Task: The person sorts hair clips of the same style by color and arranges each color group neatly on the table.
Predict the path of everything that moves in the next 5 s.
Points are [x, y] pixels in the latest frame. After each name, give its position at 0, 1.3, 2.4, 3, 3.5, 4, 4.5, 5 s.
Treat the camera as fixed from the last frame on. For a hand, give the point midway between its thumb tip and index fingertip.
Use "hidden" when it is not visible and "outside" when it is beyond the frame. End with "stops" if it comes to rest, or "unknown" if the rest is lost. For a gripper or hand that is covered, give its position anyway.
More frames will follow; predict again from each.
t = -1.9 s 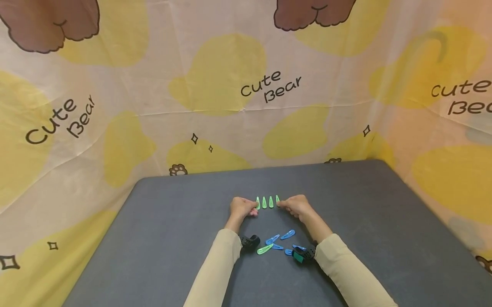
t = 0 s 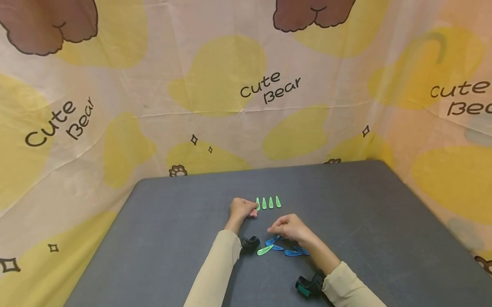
green snap hair clip: [265, 250] [265, 249] [265, 248] [270, 245] [271, 244] [274, 243] [276, 239] [279, 233]
right hand: [267, 233] [268, 248] [270, 249] [275, 246] [276, 244] [279, 243] [276, 238] [276, 234]

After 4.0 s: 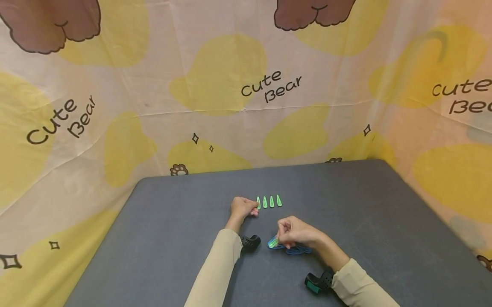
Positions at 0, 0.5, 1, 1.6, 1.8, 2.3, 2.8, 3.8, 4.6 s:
green snap hair clip: [274, 242] [277, 238] [279, 232] [283, 223] [283, 220] [289, 213] [291, 206] [288, 200] [287, 199]
right hand: [279, 242] [277, 237] [276, 233] [280, 225] [280, 222] [286, 215] [289, 208] [287, 202] [286, 200]

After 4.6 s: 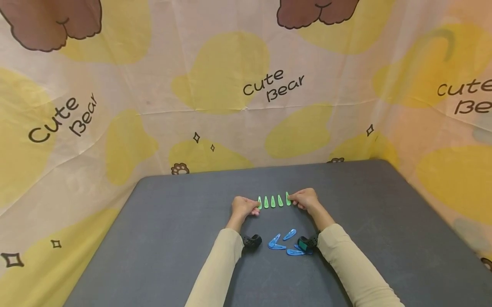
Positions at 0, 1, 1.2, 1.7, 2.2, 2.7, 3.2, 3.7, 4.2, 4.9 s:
right hand: [288, 200] [288, 201] [288, 201] [286, 208] [287, 222] [287, 231] [287, 235] [288, 235] stops

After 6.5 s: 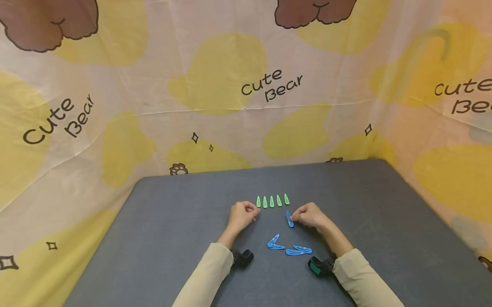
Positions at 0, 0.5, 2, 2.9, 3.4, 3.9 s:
left hand: [255, 212] [261, 221] [270, 241] [270, 240] [269, 241] [270, 235]

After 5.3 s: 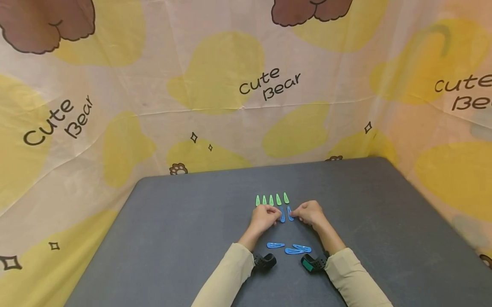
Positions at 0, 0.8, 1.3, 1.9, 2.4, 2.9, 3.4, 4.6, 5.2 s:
left hand: [278, 216] [278, 216] [277, 216] [279, 218] [279, 217] [279, 217] [278, 227] [274, 246] [274, 245]

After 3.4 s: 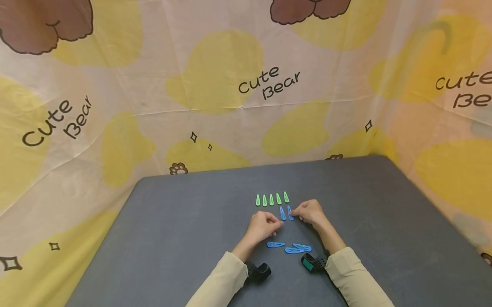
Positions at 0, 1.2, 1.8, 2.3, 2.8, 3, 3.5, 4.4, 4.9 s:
blue snap hair clip: [275, 245] [276, 243] [277, 243] [274, 243] [276, 234] [275, 226] [274, 218] [274, 215] [274, 214]
left hand: [278, 227] [275, 246] [274, 245] [272, 242] [272, 232] [272, 225] [271, 218] stops

